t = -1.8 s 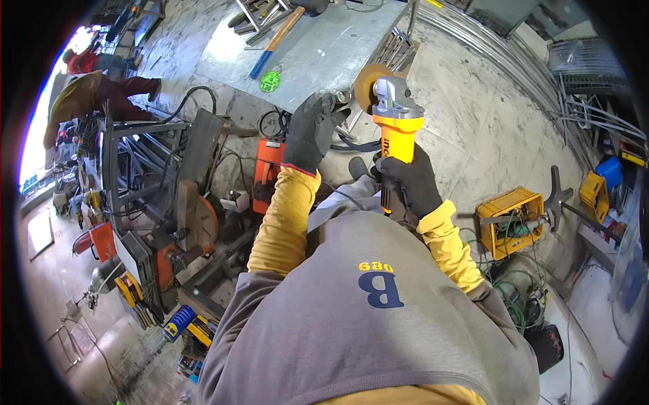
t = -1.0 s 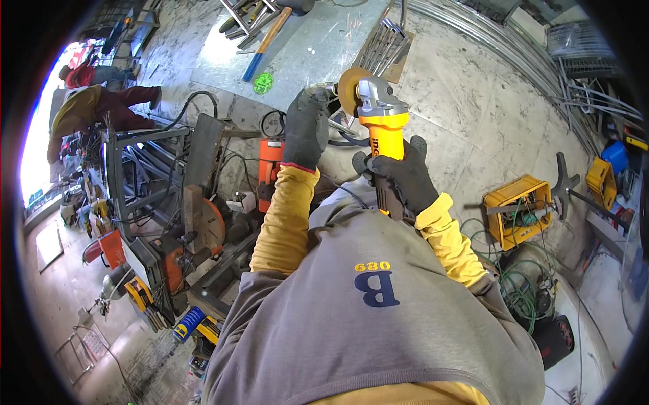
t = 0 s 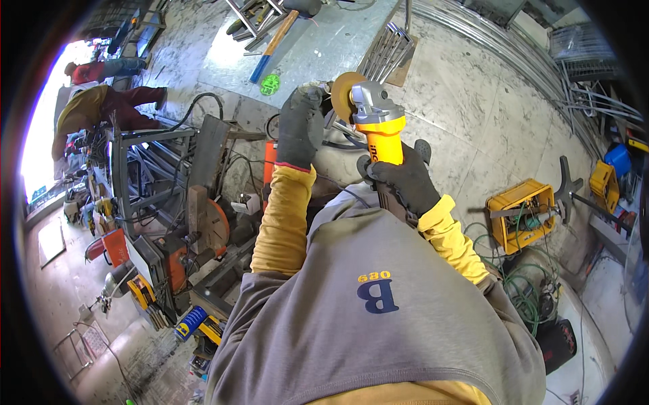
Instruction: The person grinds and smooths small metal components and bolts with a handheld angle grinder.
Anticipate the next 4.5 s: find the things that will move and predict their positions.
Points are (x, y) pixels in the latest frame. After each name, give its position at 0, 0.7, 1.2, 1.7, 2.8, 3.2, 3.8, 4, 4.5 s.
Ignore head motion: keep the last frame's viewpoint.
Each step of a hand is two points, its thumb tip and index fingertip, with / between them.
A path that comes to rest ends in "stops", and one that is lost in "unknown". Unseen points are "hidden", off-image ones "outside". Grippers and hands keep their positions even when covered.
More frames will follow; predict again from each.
small metal pipe elbow: (322, 89) (318, 91) (314, 95) (310, 94) (309, 89) (310, 88) (315, 88) (313, 87) (307, 92)
left hand: (310, 89)/(323, 85) (303, 92)/(314, 88) (309, 92)/(320, 91) (301, 93)/(316, 90) (307, 97)/(314, 90) (314, 97)/(315, 88) (291, 90)/(306, 88) (291, 89)/(305, 87) (301, 94)/(310, 90)
right hand: (372, 167)/(373, 157) (371, 168)/(373, 157) (370, 168)/(370, 156) (368, 170)/(367, 153) (379, 165)/(369, 155) (373, 165)/(367, 156) (375, 164)/(375, 144) (371, 168)/(373, 145) (370, 165)/(370, 146)

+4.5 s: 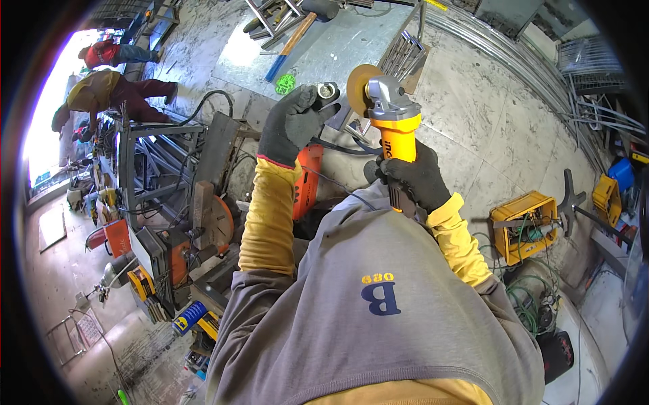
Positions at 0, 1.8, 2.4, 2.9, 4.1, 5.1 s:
yellow angle grinder: (396, 133) (423, 133) (425, 133) (422, 132) (423, 129) (396, 131)
small metal pipe elbow: (324, 93) (315, 88) (302, 77) (319, 90) hidden (338, 97)
left hand: (319, 94)/(327, 91) (322, 88)/(306, 91) (308, 84)/(306, 74) (320, 91)/(314, 88) (322, 99)/(312, 97) (326, 92)/(336, 89)
right hand: (384, 167)/(384, 149) (410, 160)/(409, 149) (411, 159)/(410, 147) (410, 158)/(409, 147) (410, 155)/(409, 145) (387, 161)/(387, 152)

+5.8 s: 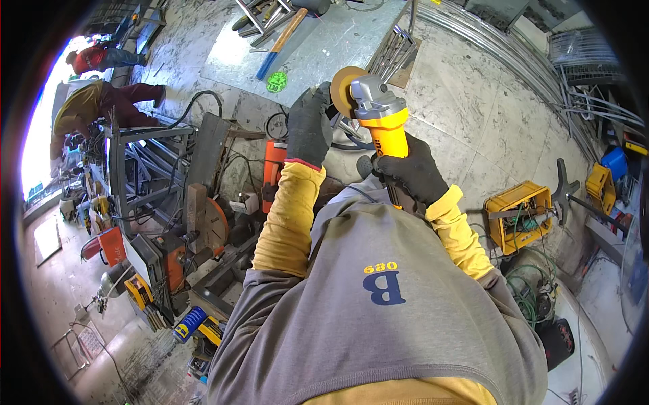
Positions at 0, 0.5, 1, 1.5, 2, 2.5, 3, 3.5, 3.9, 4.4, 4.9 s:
small metal pipe elbow: (328, 93) (333, 94) (329, 91) (324, 91) (321, 90) (317, 93) (322, 96) (313, 94) (319, 97) (308, 95) (314, 93)
left hand: (322, 88)/(333, 88) (322, 89)/(332, 90) (312, 87)/(323, 86) (311, 88)/(326, 88) (303, 86)/(314, 83) (305, 86)/(318, 83) (303, 92)/(316, 89) (297, 94)/(309, 90) stops
right hand: (379, 162)/(380, 148) (382, 159)/(383, 148) (383, 159)/(383, 149) (377, 162)/(378, 147) (379, 162)/(379, 148) (373, 164)/(373, 145) (378, 161)/(377, 149) (376, 165)/(375, 149) (376, 160)/(375, 146) (368, 165)/(367, 147) (374, 161)/(374, 149)

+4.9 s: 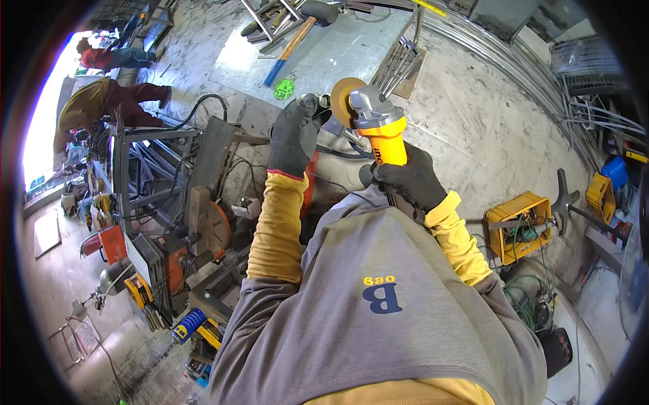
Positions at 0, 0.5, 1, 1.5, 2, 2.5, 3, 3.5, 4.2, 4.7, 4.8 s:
yellow angle grinder: (385, 138) (387, 139) (386, 139) (380, 136) (387, 139) (392, 140) (400, 137) (412, 139) (412, 137) (401, 126) (391, 122)
left hand: (306, 99)/(317, 98) (308, 98)/(319, 96) (303, 98)/(314, 94) (310, 98)/(319, 93) (295, 99)/(307, 97) (297, 100)/(307, 99) (316, 106)/(314, 107) (318, 96)/(305, 103) (333, 85)/(332, 77) (304, 159)/(308, 148) (297, 159)/(299, 148)
right hand: (379, 171)/(378, 159) (380, 171)/(379, 161) (379, 172)/(378, 159) (374, 171)/(374, 157) (379, 172)/(379, 157) (384, 170)/(384, 153) (392, 167)/(391, 155) (403, 167)/(402, 158) (404, 168)/(403, 161) (397, 158)/(395, 145) (389, 152)/(387, 141)

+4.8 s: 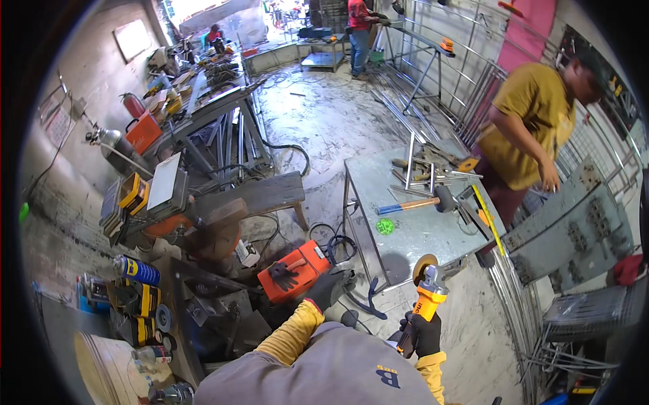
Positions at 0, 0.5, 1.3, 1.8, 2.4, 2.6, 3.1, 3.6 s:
yellow angle grinder: (428, 300) (424, 294) (429, 297) (429, 298) (430, 302) (428, 298) (419, 298) (414, 297)
small metal pipe elbow: hidden hidden (402, 248) (397, 246) (391, 243) (389, 241) (378, 249) (382, 251)
left hand: (347, 273)/(352, 266) (392, 250)/(394, 244) (402, 254)/(405, 249) (400, 252)/(402, 250) (394, 256)/(396, 253) (380, 241)/(389, 246) (373, 251)/(380, 249) (379, 257)/(385, 252)
right hand: (413, 317)/(414, 309) (408, 310)/(410, 303) (414, 314)/(413, 310) (412, 314)/(414, 305) (414, 320)/(414, 312) (413, 313)/(412, 306) (407, 316)/(404, 306) (405, 315)/(398, 306)

